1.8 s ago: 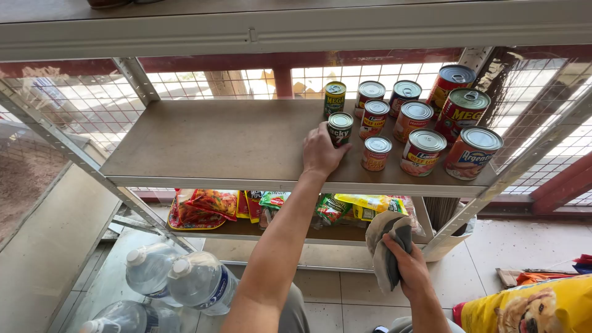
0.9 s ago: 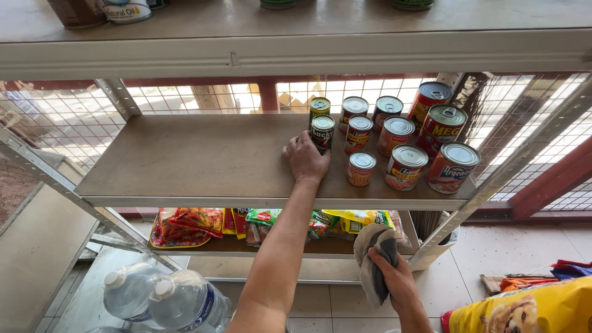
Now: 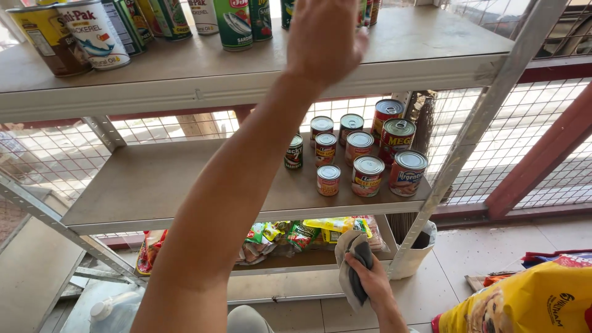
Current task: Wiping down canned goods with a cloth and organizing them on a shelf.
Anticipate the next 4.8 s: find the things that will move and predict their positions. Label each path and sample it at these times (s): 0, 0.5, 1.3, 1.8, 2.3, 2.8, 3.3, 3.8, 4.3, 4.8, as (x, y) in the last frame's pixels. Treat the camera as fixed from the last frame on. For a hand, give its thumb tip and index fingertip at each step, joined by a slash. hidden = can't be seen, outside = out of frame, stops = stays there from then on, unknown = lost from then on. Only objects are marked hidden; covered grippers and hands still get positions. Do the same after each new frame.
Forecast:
grey and beige cloth: (353, 264) (354, 264) (355, 263) (356, 255) (349, 236) (342, 230) (344, 240) (345, 252) (347, 258) (350, 261)
Young's Town sardine can: (364, 13) (364, 13) (343, 120) (327, 201) (314, 251) (308, 256) (315, 263) (311, 277) (313, 281) (312, 282)
left hand: (358, 27)/outside (340, 18)/(332, 11) unknown
right hand: (350, 256)/(349, 256) (349, 256)/(348, 257) (350, 255)/(350, 252) (349, 245)/(355, 256) (338, 235)/(347, 231) (317, 241)/(332, 233) (321, 248)/(335, 252) (330, 259)/(341, 255) (319, 277)/(342, 255) (327, 276)/(344, 268)

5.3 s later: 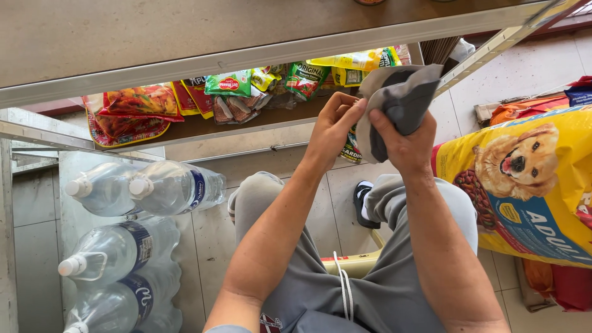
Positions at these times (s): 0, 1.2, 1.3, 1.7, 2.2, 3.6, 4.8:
grey and beige cloth: (396, 104) (373, 107) (369, 113) (384, 103) (411, 92) (422, 91) (405, 103)
Young's Town sardine can: (352, 141) (347, 126) (348, 129) (356, 123) (369, 131) (361, 124) (364, 129)
left hand: (361, 102)/(361, 104) (337, 88)/(355, 101) (345, 89)/(362, 96) (349, 97)/(357, 93) (361, 103)/(373, 107) (347, 94)/(363, 102) (358, 105)/(368, 102)
right hand: (365, 114)/(384, 114) (356, 148)/(382, 90) (343, 155)/(375, 88) (361, 136)/(379, 99) (390, 101)/(413, 88) (390, 117)/(412, 99) (362, 125)/(383, 115)

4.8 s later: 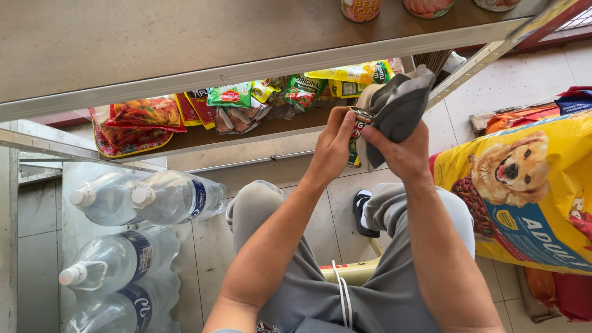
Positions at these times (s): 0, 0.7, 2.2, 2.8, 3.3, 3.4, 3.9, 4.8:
grey and beige cloth: (396, 109) (398, 108) (390, 117) (407, 103) (382, 107) (371, 110) (359, 119) (416, 103)
Young's Town sardine can: (358, 135) (355, 135) (349, 150) (357, 138) (349, 143) (344, 148) (352, 145) (367, 141)
left hand: (351, 112)/(361, 109) (343, 109)/(355, 113) (349, 109)/(364, 119) (341, 104)/(365, 115) (329, 101)/(364, 117) (323, 100)/(360, 116) (320, 97)/(347, 107) (336, 100)/(376, 121)
right hand: (355, 131)/(376, 121) (363, 118)/(372, 124) (355, 147)/(376, 119) (368, 119)/(401, 106) (351, 120)/(386, 107) (345, 137)/(378, 104) (338, 151)/(368, 99) (381, 119)/(398, 122)

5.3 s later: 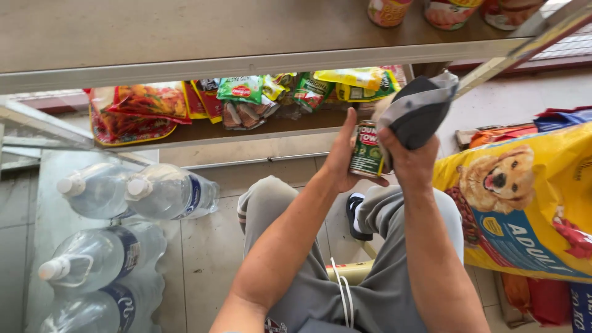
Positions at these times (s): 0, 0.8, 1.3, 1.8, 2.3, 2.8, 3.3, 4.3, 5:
grey and beige cloth: (414, 113) (380, 124) (403, 118) (404, 116) (404, 118) (400, 118) (404, 115) (397, 126) (411, 123)
Young's Town sardine can: (369, 150) (354, 138) (362, 148) (362, 142) (363, 145) (361, 148) (368, 151) (365, 150) (376, 150)
left hand: (345, 102)/(388, 135) (336, 107)/(369, 126) (359, 121)/(371, 127) (355, 118)/(364, 124) (361, 125)/(359, 124) (349, 116)/(362, 127) (364, 124)/(366, 126) (370, 118)/(371, 117) (408, 183)/(381, 125)
right hand: (376, 131)/(393, 125) (336, 166)/(373, 121) (362, 151)/(384, 135) (364, 146)/(388, 129) (365, 147)/(384, 131) (361, 151)/(376, 138) (377, 132)/(382, 134) (363, 141)/(381, 138) (382, 129)/(395, 135)

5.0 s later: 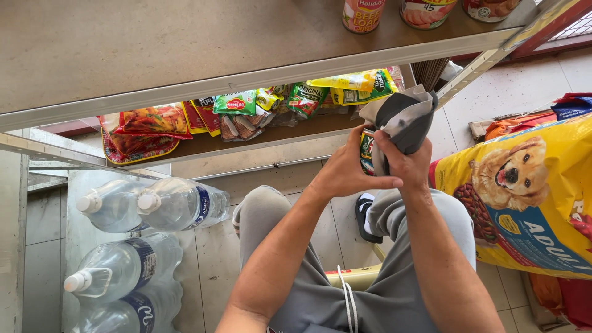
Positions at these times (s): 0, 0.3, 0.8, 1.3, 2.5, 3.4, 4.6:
grey and beige cloth: (401, 122) (411, 115) (364, 150) (359, 156) (362, 158) (365, 156) (351, 160)
Young's Town sardine can: (368, 152) (369, 144) (342, 141) hidden hidden hidden hidden
left hand: (400, 182)/(373, 126) (377, 169)/(369, 117) (357, 153)/(349, 118) (359, 146)/(357, 123) (368, 151)/(368, 129) (359, 160)/(359, 132) (361, 140)/(356, 121)
right hand: (373, 130)/(386, 136) (390, 127)/(397, 126) (348, 167)/(356, 134) (345, 181)/(349, 135) (346, 169)/(357, 145) (342, 160)/(360, 138) (331, 178)/(342, 150)

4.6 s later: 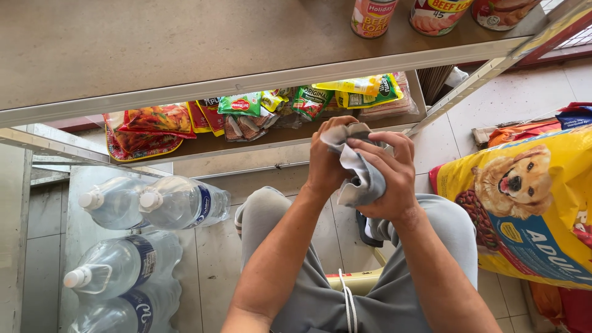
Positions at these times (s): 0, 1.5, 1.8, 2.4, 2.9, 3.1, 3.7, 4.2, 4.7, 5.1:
grey and beige cloth: (357, 165) (356, 157) (359, 152) (358, 161) (360, 149) (360, 157) (363, 154) (367, 148) stops
left hand: (367, 145)/(363, 126) (358, 143)/(357, 123) (363, 144)/(359, 123) (360, 142)/(353, 118) (356, 150)/(357, 124) (362, 150)/(360, 127) (361, 153)/(365, 126) (361, 156)/(363, 131) (359, 156)/(360, 128) (359, 154)/(358, 127)
right hand: (337, 182)/(349, 155) (340, 170)/(352, 142) (336, 164)/(362, 139) (344, 169)/(355, 149) (340, 161)/(363, 138) (339, 173)/(357, 149) (338, 163)/(360, 143) (344, 155)/(367, 137) (341, 155)/(363, 136) (349, 155)/(367, 137)

